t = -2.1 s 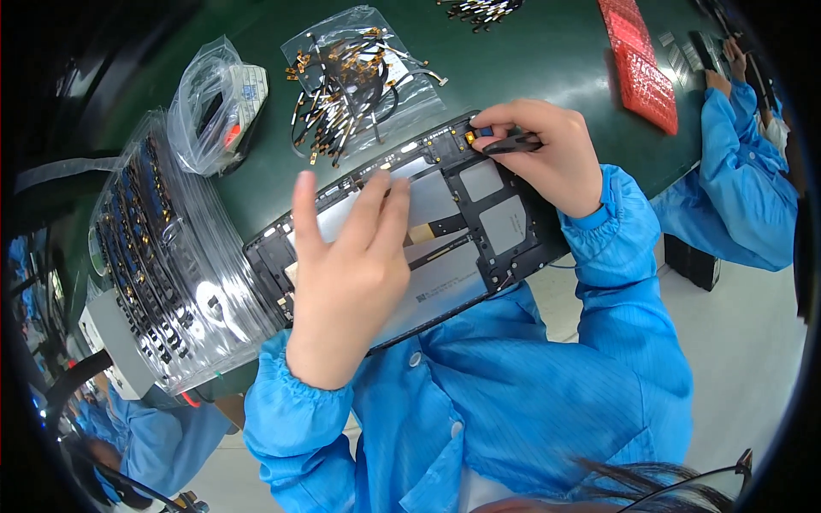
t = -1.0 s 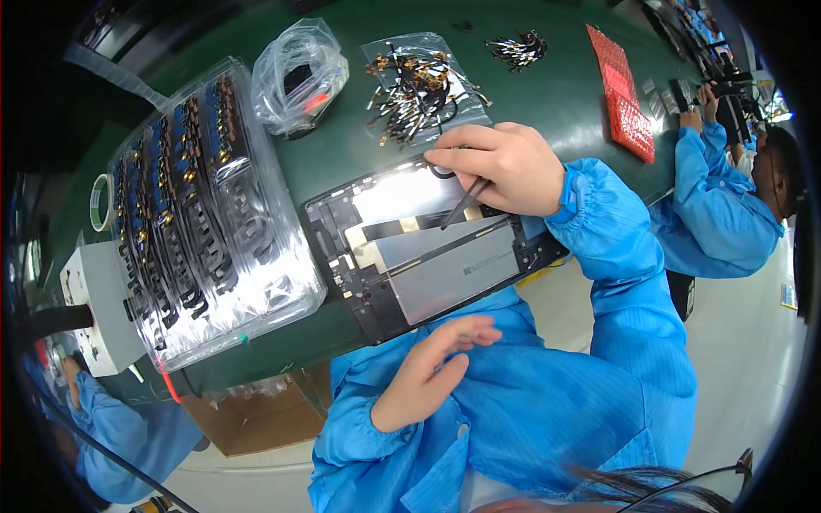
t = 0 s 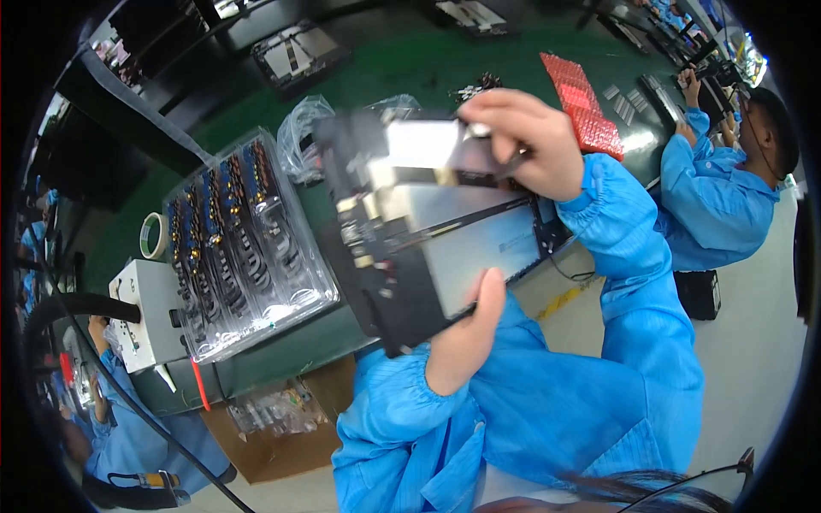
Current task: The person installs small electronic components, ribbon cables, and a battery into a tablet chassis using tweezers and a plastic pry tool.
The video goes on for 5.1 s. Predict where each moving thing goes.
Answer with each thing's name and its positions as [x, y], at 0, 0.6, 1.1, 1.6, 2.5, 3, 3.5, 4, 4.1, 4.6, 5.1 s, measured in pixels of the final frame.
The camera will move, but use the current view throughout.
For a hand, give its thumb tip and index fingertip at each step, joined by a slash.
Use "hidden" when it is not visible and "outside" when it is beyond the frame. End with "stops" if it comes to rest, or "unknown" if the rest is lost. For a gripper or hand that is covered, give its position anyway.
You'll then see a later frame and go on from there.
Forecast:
open tablet chassis: [436, 224] [463, 192] [571, 183] [427, 260] [432, 256] [431, 256] [422, 254] [418, 251] [420, 250] [421, 253] [417, 256]
black tweezers: [513, 163] hidden hidden [443, 202] [444, 209] [434, 212] [498, 193] [436, 184] [431, 179] [441, 178] [448, 173]
left hand: [491, 285]/[483, 260] [512, 255]/[538, 219] [547, 246]/[568, 196] [468, 287]/[462, 271] [431, 244]/[416, 210] [423, 239]/[409, 202] [384, 357]/[356, 320] [423, 323]/[402, 288] [434, 282]/[420, 242] [426, 244]/[414, 205] [425, 245]/[410, 208]
right hand: [499, 140]/[470, 120] [509, 46]/[492, 13] [566, 74]/[550, 44] [452, 199]/[417, 184] [446, 190]/[415, 191] [440, 189]/[410, 192] [487, 180]/[449, 160] [442, 181]/[418, 173] [429, 185]/[410, 180] [426, 195]/[413, 184] [426, 194]/[419, 185]

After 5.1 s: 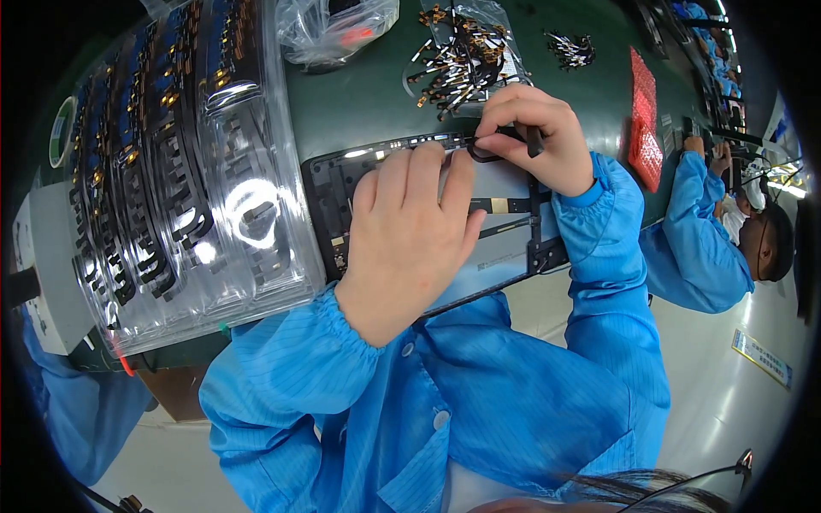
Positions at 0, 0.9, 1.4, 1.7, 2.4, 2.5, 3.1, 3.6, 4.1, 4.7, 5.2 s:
black tweezers: [529, 137] [518, 133] [548, 150] [545, 171] [532, 152] [526, 150] [511, 192] [528, 154] [511, 157] [494, 176] [501, 173]
right hand: [484, 145]/[482, 130] [482, 147]/[474, 127] [494, 162]/[496, 145] [494, 167]/[494, 150] [491, 146]/[491, 132] [489, 143]/[490, 128] [485, 162]/[483, 143] [487, 147]/[478, 129] [484, 140]/[476, 125] [498, 157]/[470, 138] [511, 143]/[474, 122]

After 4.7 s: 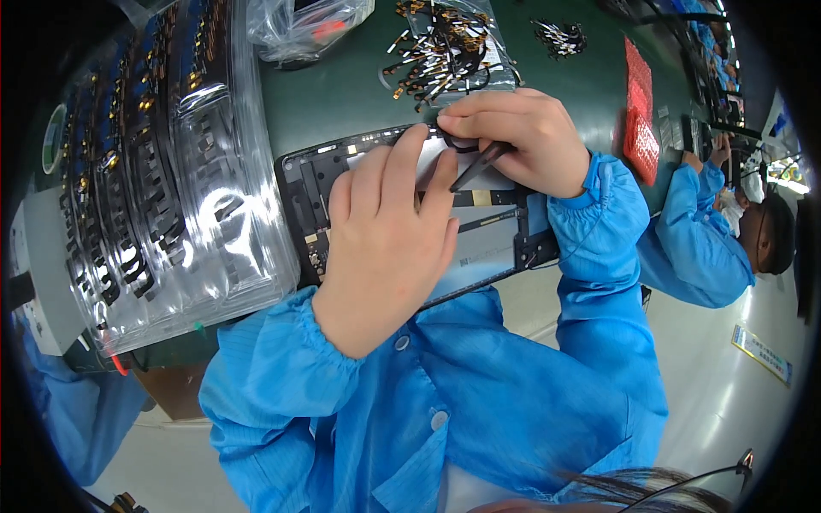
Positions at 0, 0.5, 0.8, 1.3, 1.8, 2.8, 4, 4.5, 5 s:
open tablet chassis: [426, 221] [425, 219] [426, 212] [422, 221] [422, 224] [474, 201] outside outside outside
black tweezers: [478, 165] [486, 162] [585, 183] [466, 195] [470, 191] [616, 224] hidden hidden hidden
left hand: [438, 226]/[447, 169] [346, 369]/[354, 336] [326, 329]/[301, 287] [295, 325]/[281, 300] [312, 322]/[305, 297] [383, 344]/[354, 304] [456, 294]/[476, 278] [461, 292]/[476, 274] [450, 269]/[502, 253]
right hand: [483, 146]/[452, 126] [496, 131]/[454, 109] [580, 174]/[556, 131] [488, 158]/[455, 127] [493, 154]/[457, 126] [604, 211]/[591, 172] outside outside outside

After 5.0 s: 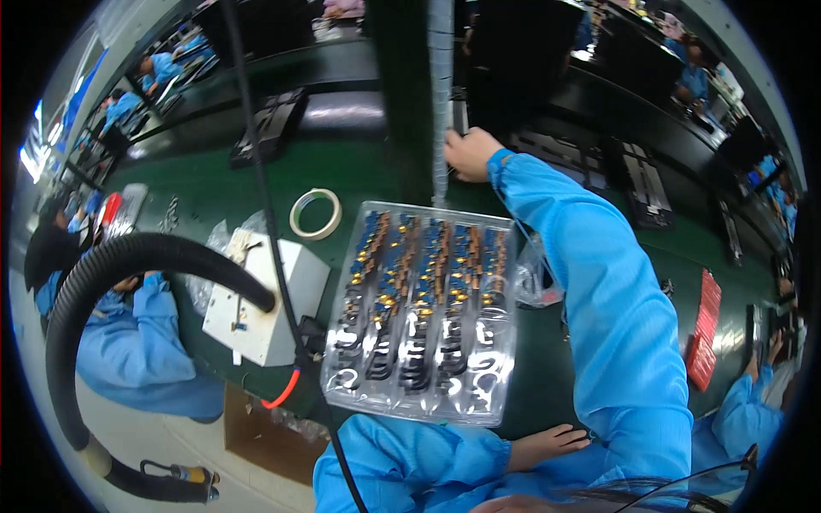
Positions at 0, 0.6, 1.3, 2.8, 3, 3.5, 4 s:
open tablet chassis: [464, 118] [549, 116] [624, 405] [574, 397] [564, 401] [552, 406] [549, 410]
black tweezers: hidden hidden [611, 484] [690, 404] [693, 330] [576, 263] [575, 262]
left hand: [547, 449]/[587, 441] [552, 461]/[571, 451] [596, 448]/[602, 423] [520, 469]/[543, 456] [542, 466]/[562, 454] stops
right hand: [469, 165]/[447, 137] [597, 133]/[586, 117] [636, 454]/[640, 444] [685, 387]/[662, 385] [670, 313]/[651, 323] [560, 268]/[560, 253] [559, 267]/[556, 254]

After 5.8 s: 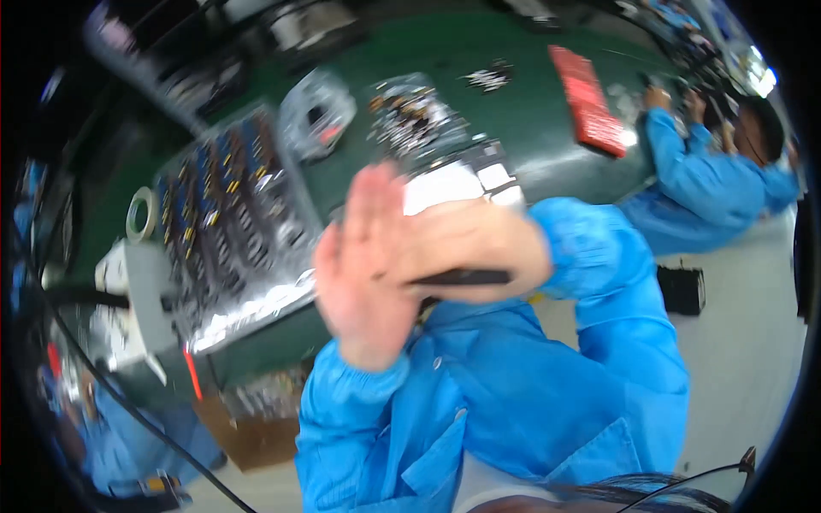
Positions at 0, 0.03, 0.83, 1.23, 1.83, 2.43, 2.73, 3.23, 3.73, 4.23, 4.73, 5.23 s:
black tweezers: [455, 277] [453, 284] [403, 128] [382, 70] [346, 83] [356, 87] [351, 96] [355, 70] [351, 90] [377, 66] [429, 331] [449, 355]
tiny black ring part: hidden hidden hidden hidden hidden hidden hidden hidden hidden [330, 93] [362, 290] [372, 315]
left hand: [330, 221]/[372, 163] [321, 235]/[358, 176] [233, 394]/[219, 377] [266, 371]/[263, 350] [310, 354]/[313, 337] [316, 357]/[316, 342] [311, 356]/[313, 341] [313, 354]/[313, 337] [314, 355]/[313, 338] [309, 356]/[312, 342] [303, 253]/[343, 183] [319, 272]/[344, 201]
right hand: [432, 283]/[409, 269] [422, 294]/[401, 282] [318, 446]/[302, 435] [359, 99]/[345, 85] [339, 108]/[331, 98] [346, 103]/[330, 92] [342, 116]/[324, 105] [343, 91]/[333, 82] [345, 109]/[335, 101] [356, 93]/[345, 81] [426, 309]/[403, 305] [438, 339]/[417, 335]

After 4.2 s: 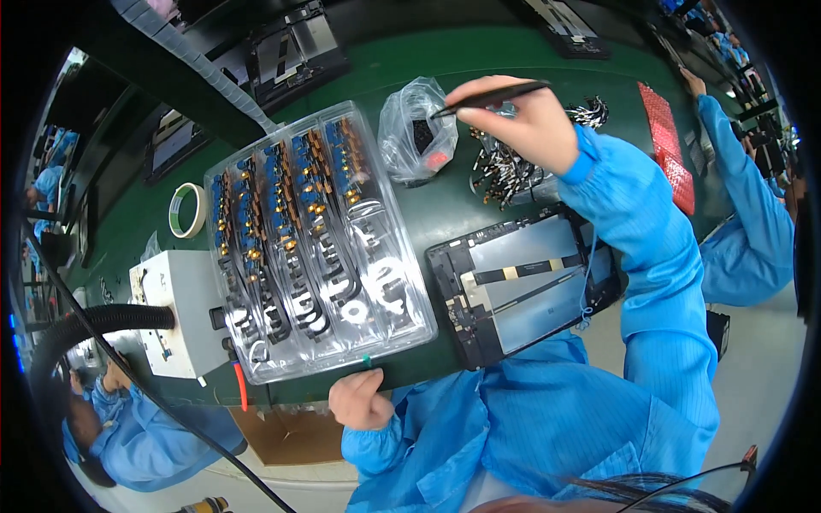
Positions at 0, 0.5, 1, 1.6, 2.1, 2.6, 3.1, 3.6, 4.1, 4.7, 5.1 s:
black tweezers: [493, 96] [523, 410] [532, 428] [318, 458] [268, 466] [629, 224] [561, 203] [570, 207] [567, 209] [614, 162] [734, 261]
tiny black ring part: [432, 117] [465, 368] [472, 391] [298, 486] hidden hidden hidden hidden hidden hidden hidden
left hand: [370, 390]/[377, 378] [405, 324]/[460, 251] [421, 345]/[465, 280] [278, 456]/[256, 430] [259, 482]/[238, 472] [524, 336]/[526, 280] [512, 250]/[506, 213] [516, 263]/[500, 207] [516, 263]/[498, 202] [334, 252]/[330, 230] [293, 197]/[292, 180]
right hand: [465, 124]/[451, 106] [521, 388]/[508, 390] [525, 412]/[511, 411] [318, 477]/[301, 476] [270, 487]/[263, 484] [585, 244]/[577, 224] [545, 218]/[534, 205] [548, 221]/[538, 206] [548, 222]/[537, 208] [600, 174]/[594, 175] [716, 247]/[703, 238]

